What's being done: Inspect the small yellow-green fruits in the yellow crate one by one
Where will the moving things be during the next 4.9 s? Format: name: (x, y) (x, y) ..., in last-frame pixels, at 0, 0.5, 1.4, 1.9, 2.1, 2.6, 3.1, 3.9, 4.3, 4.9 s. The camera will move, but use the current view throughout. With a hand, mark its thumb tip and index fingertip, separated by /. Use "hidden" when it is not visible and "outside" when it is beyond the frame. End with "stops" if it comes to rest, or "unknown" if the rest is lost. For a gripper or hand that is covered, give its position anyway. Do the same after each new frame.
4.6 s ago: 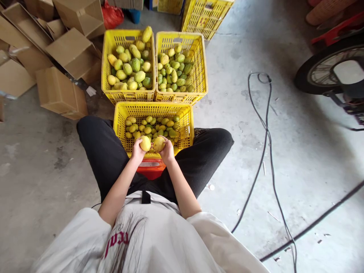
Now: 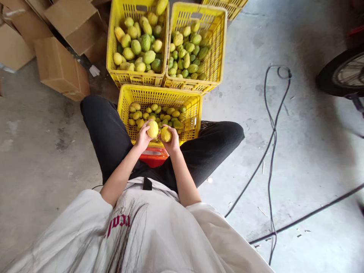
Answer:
left hand: (150, 125)/(151, 119) (154, 124)/(148, 122) (150, 122)/(146, 123) (156, 127)/(149, 123) (160, 131)/(152, 126) (153, 124)/(152, 122) (150, 126)/(153, 127) (150, 126)/(154, 126) (152, 128)/(153, 128) (153, 123)/(150, 125)
right hand: (167, 126)/(164, 126) (168, 125)/(168, 125) (164, 127)/(166, 126) (165, 127)/(166, 125) (164, 127)/(165, 125) (166, 125)/(165, 123) (161, 129)/(164, 125) (160, 131)/(165, 127) (162, 130)/(163, 128) (165, 126)/(168, 125)

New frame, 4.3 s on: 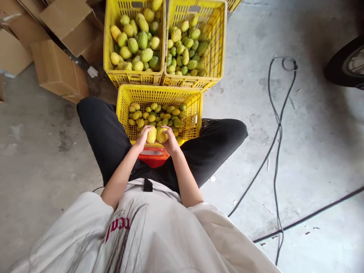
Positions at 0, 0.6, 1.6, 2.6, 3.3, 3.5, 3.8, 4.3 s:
small yellow-green fruit: (151, 135) (150, 132) (152, 134) (151, 130) (149, 129) (149, 128) (148, 129) (145, 125)
small yellow-green fruit: (162, 135) (166, 131) (163, 132) hidden (169, 130) (165, 129) (167, 131) (167, 128)
left hand: (152, 127)/(153, 128) (152, 123)/(150, 125) (152, 127)/(152, 126) (151, 127)/(152, 122) (149, 122)/(150, 123) (145, 124)/(149, 120) (150, 122)/(145, 123) (139, 120)/(144, 118)

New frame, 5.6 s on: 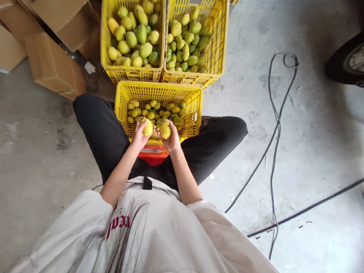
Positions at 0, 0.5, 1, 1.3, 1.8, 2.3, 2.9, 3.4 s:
left hand: (147, 119)/(145, 119) (149, 120)/(149, 119) (156, 128)/(151, 123) (151, 125)/(147, 122) (155, 127)/(151, 124) (149, 126)/(148, 124) (156, 128)/(152, 126) (141, 128)/(139, 125)
right hand: (168, 119)/(165, 121) (163, 125)/(163, 123) (160, 126)/(164, 126) (166, 124)/(166, 124) (159, 125)/(164, 126) (159, 129)/(161, 124) (159, 125)/(163, 128) unknown

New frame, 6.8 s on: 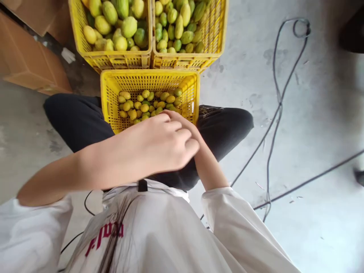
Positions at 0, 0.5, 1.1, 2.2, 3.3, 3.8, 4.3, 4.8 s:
small yellow-green fruit: hidden hidden hidden hidden (152, 106) (132, 129) (137, 129) (131, 123)
small yellow-green fruit: hidden hidden hidden hidden (168, 118) (167, 126) (162, 127) (165, 126)

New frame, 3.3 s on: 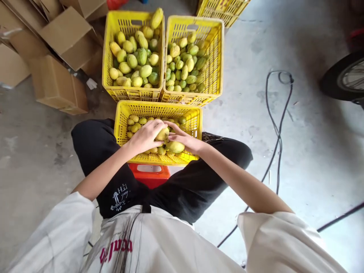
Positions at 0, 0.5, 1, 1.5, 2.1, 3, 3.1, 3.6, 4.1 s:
small yellow-green fruit: (162, 134) (142, 154) (147, 154) (141, 147) (145, 147) (148, 148) (147, 149) (147, 148) (148, 152)
small yellow-green fruit: (176, 146) (175, 154) (170, 154) (173, 153) (173, 147) (173, 152) (175, 152) (171, 151) (169, 155)
left hand: (161, 139)/(166, 128) (142, 147)/(147, 147) (145, 144)/(149, 143) (143, 141)/(142, 140) (141, 143)/(143, 140) (144, 142)/(147, 140) (146, 141)/(147, 140) (142, 145)/(146, 141) (151, 149)/(149, 143)
right hand: (166, 136)/(160, 123) (181, 152)/(177, 147) (169, 151)/(167, 145) (169, 152)/(172, 146) (179, 147)/(176, 140) (176, 147)/(173, 145) (174, 147)/(173, 145) (178, 150)/(174, 143) (168, 153)/(169, 147)

